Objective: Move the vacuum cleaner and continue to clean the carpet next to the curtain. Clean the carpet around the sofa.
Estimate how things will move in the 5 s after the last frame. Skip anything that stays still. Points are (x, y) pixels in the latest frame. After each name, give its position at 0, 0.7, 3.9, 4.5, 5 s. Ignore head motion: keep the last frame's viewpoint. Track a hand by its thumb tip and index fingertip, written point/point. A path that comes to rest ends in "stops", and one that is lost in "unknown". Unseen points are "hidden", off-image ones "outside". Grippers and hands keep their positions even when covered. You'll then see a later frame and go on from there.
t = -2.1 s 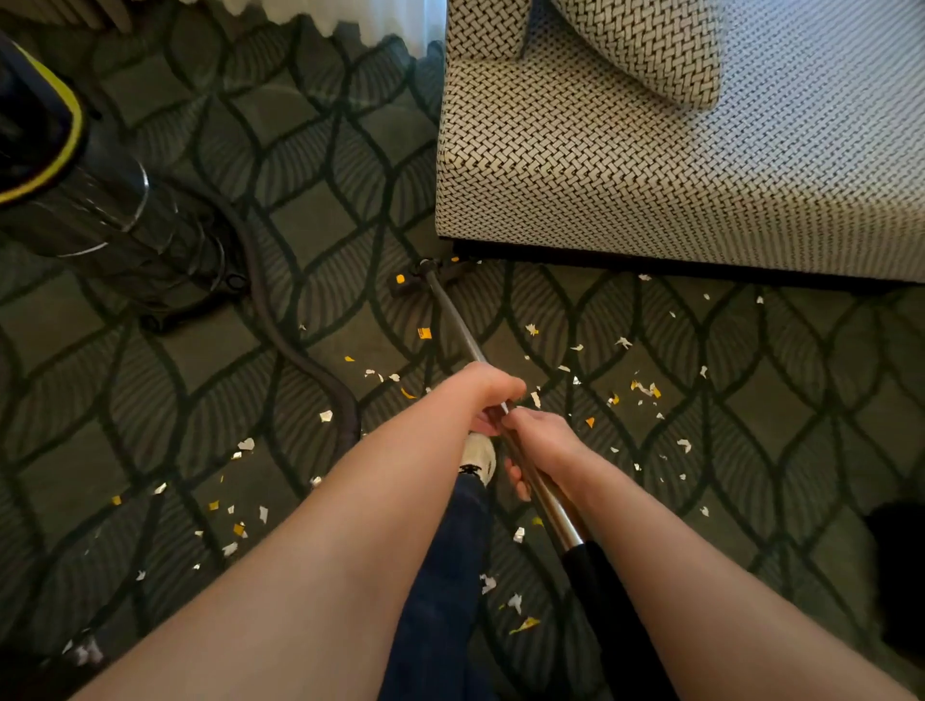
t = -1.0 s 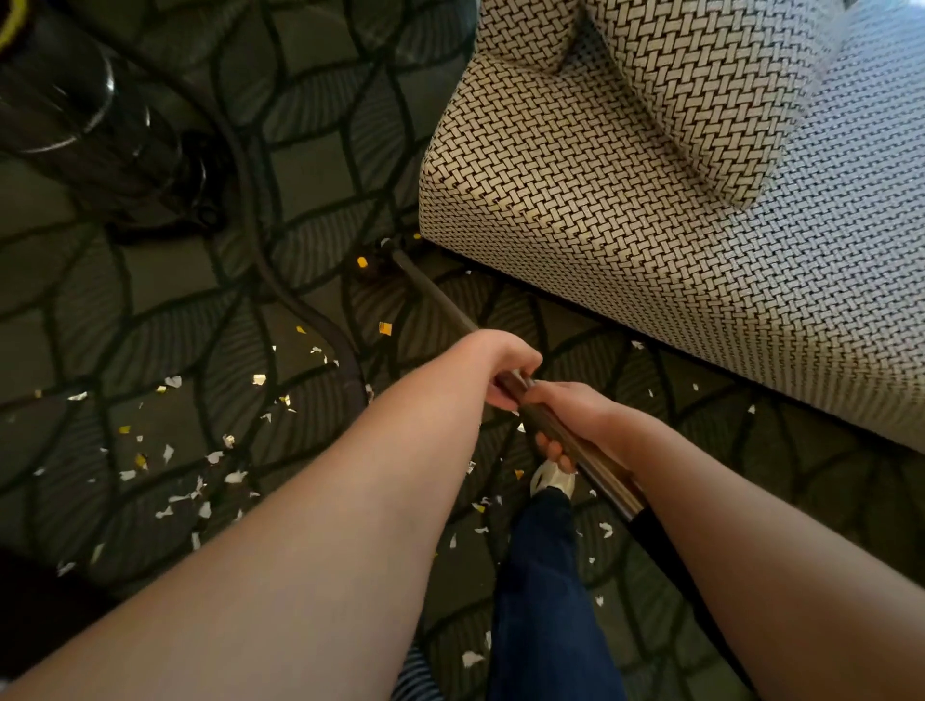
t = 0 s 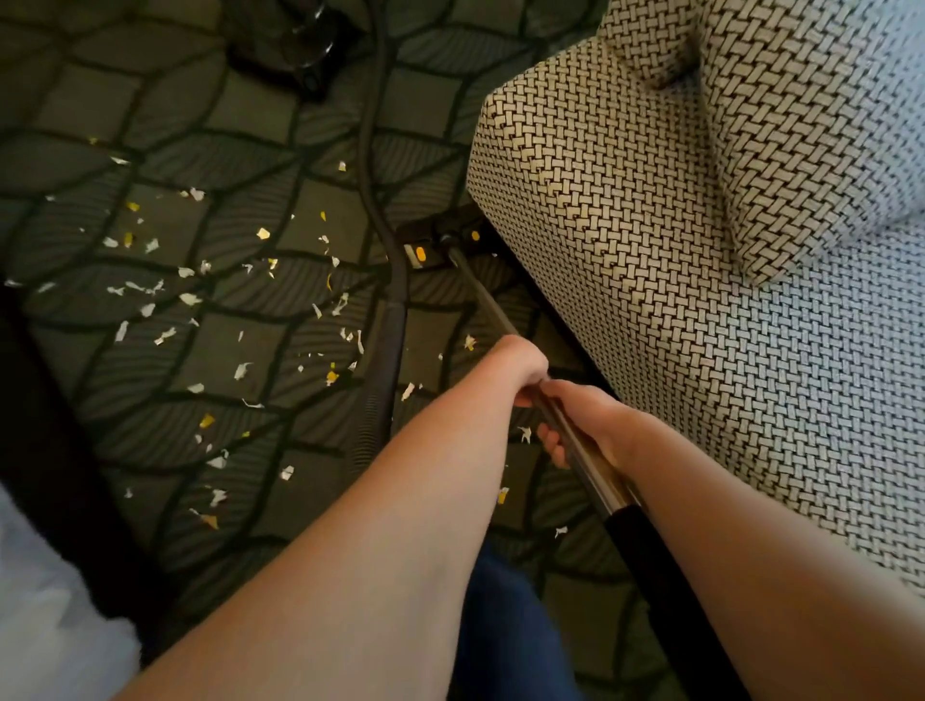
vacuum wand with black floor nozzle: (502, 322) (567, 365) (402, 382) (365, 381) (380, 362)
left hand: (544, 369)/(534, 375) (615, 408)/(605, 415) (293, 315)/(298, 330) (287, 335)/(262, 327) (309, 310)/(277, 299)
right hand: (538, 383)/(524, 418) (616, 428)/(598, 463) (386, 363)/(385, 367) (347, 361)/(355, 369) (377, 340)/(371, 355)

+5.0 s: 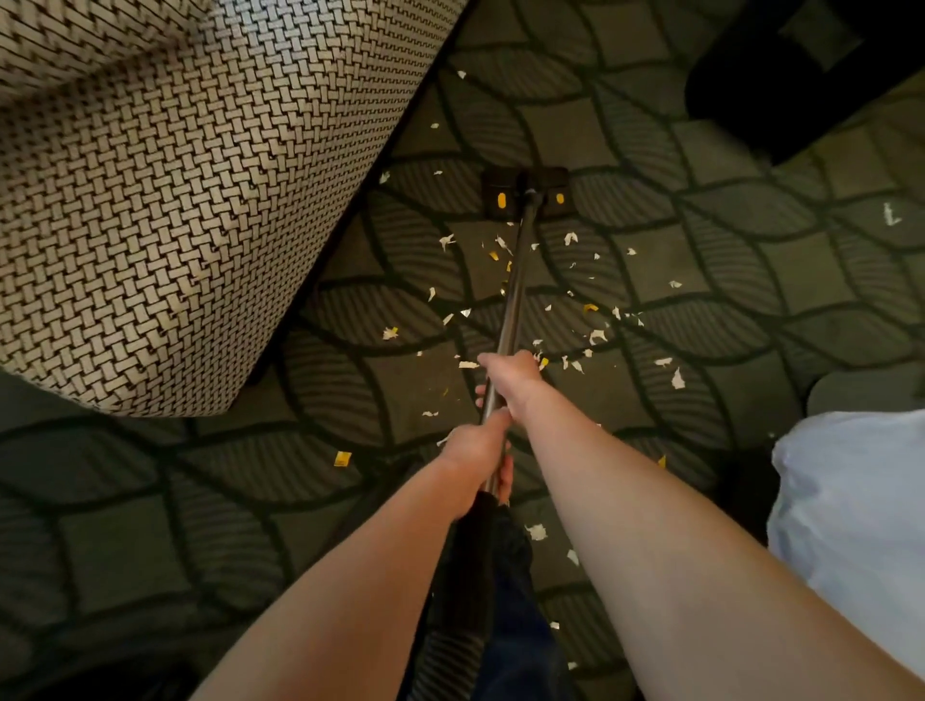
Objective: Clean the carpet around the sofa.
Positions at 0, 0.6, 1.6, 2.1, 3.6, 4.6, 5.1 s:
vacuum wand with black floor nozzle: (509, 330) (478, 352) (532, 457) (532, 494) outside outside outside
left hand: (510, 413)/(519, 450) (465, 463)/(470, 499) (546, 561)/(556, 601) (539, 617)/(567, 666) outside outside outside
right hand: (480, 357)/(492, 363) (452, 389)/(472, 382) (507, 487)/(529, 441) (516, 524)/(538, 476) outside outside outside

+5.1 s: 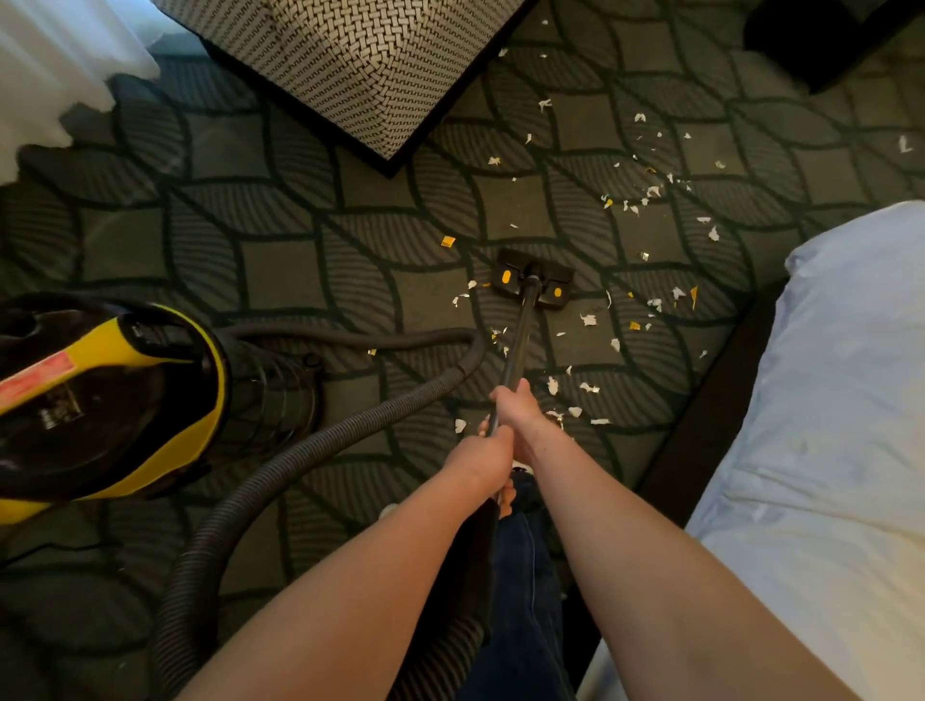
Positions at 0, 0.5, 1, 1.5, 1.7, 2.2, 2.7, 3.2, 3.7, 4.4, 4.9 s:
vacuum wand with black floor nozzle: (513, 366) (499, 394) (514, 428) (464, 504) (431, 542) (394, 603) (386, 691) outside outside outside outside
left hand: (505, 426)/(506, 459) (488, 450)/(491, 487) (504, 493)/(515, 532) (445, 584)/(451, 625) (404, 628)/(407, 662) outside outside outside outside outside outside
right hand: (494, 397)/(511, 380) (479, 418)/(496, 398) (494, 456)/(512, 431) (443, 530)/(474, 498) (412, 563)/(448, 530) (376, 628)/(410, 590) outside/(399, 655) outside outside outside outside

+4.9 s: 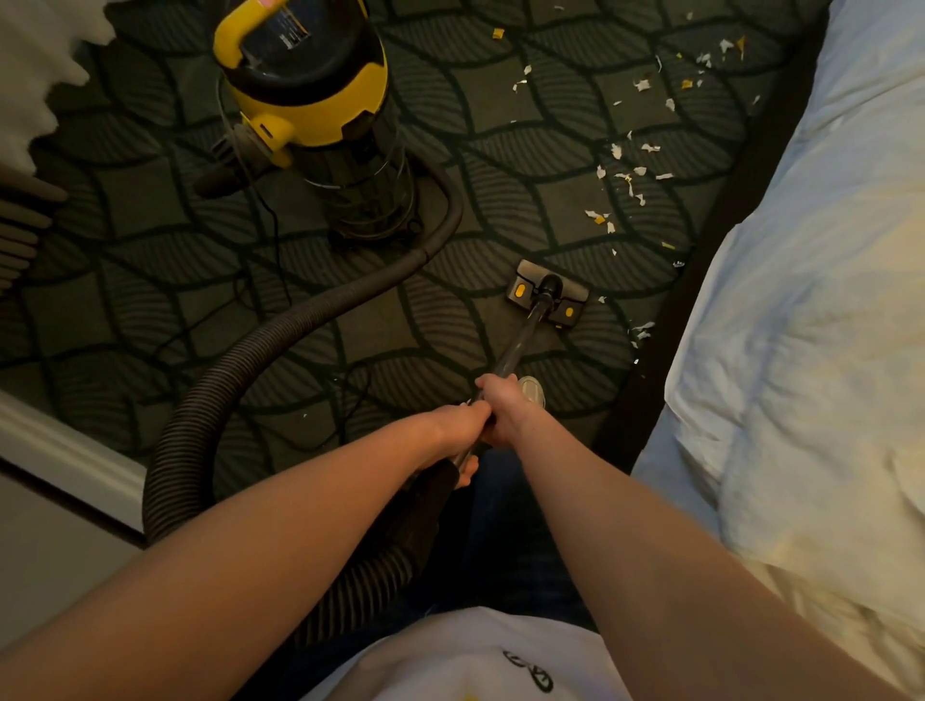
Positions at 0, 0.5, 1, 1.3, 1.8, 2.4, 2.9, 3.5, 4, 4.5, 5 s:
vacuum wand with black floor nozzle: (510, 360) (526, 323) (601, 214) (663, 114) (706, 29) (678, 61) (677, 54) (692, 58) (694, 117) (693, 174) (668, 219)
left hand: (482, 403)/(480, 453) (488, 364)/(481, 415) (568, 246)/(566, 293) (643, 137)/(645, 180) (696, 62)/(700, 98) (654, 91)/(660, 129) (670, 77)/(649, 86) (698, 107)/(673, 109) (699, 166)/(678, 163) (704, 215)/(673, 203) (671, 260)/(647, 234)
right hand: (477, 385)/(498, 376) (491, 350)/(522, 344) (561, 247)/(576, 242) (622, 148)/(635, 150) (675, 60)/(691, 60) (668, 84)/(654, 100) (658, 98)/(640, 112) (658, 111)/(659, 104) (658, 177)/(660, 167) (662, 235)/(662, 226) (631, 282)/(625, 276)

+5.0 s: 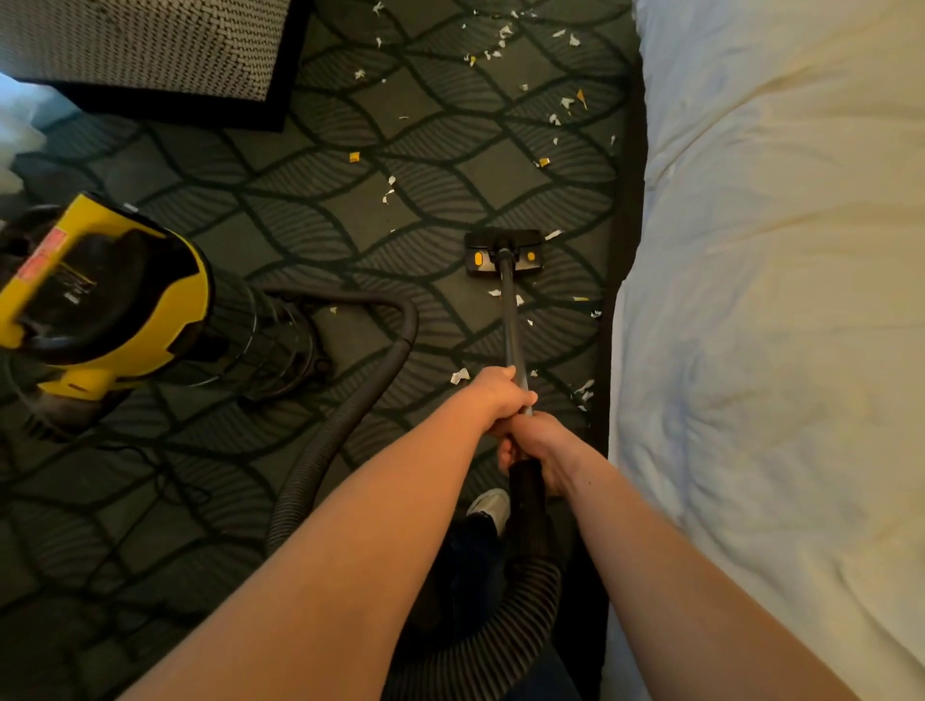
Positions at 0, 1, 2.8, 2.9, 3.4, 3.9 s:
vacuum wand with black floor nozzle: (516, 351) (467, 473) (502, 624) (505, 633) (513, 609) (556, 568)
left hand: (533, 393)/(508, 361) (476, 515)/(467, 480) outside/(522, 681) outside (571, 679)/(550, 683) (597, 635)/(567, 615)
right hand: (497, 434)/(487, 432) (434, 551)/(427, 551) outside outside outside (539, 675)/(526, 692)

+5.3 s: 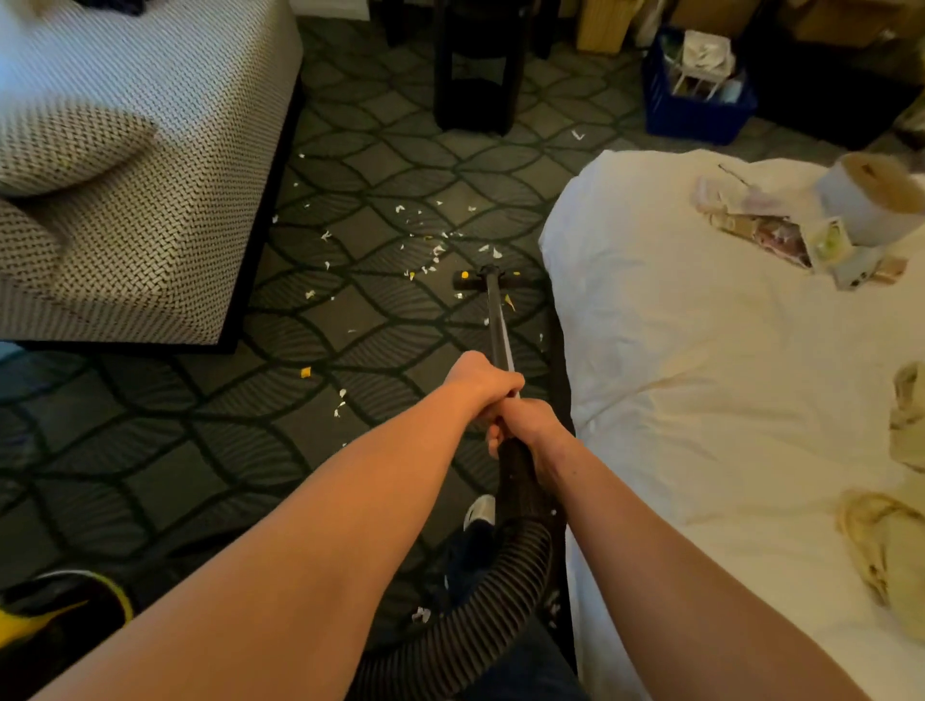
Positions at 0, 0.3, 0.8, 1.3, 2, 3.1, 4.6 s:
vacuum wand with black floor nozzle: (502, 351) (503, 230) (449, 103) (436, 131) (432, 158) (425, 201) (393, 213)
left hand: (518, 382)/(506, 386) (522, 258)/(513, 268) (462, 132)/(458, 135) (443, 153)/(442, 156) (442, 176)/(437, 176) (429, 216)/(437, 230) (387, 229)/(404, 245)
right hand: (490, 422)/(484, 420) (495, 288)/(491, 287) (444, 148)/(440, 145) (428, 159)/(427, 161) (424, 188)/(424, 188) (421, 215)/(429, 224) (387, 231)/(402, 236)

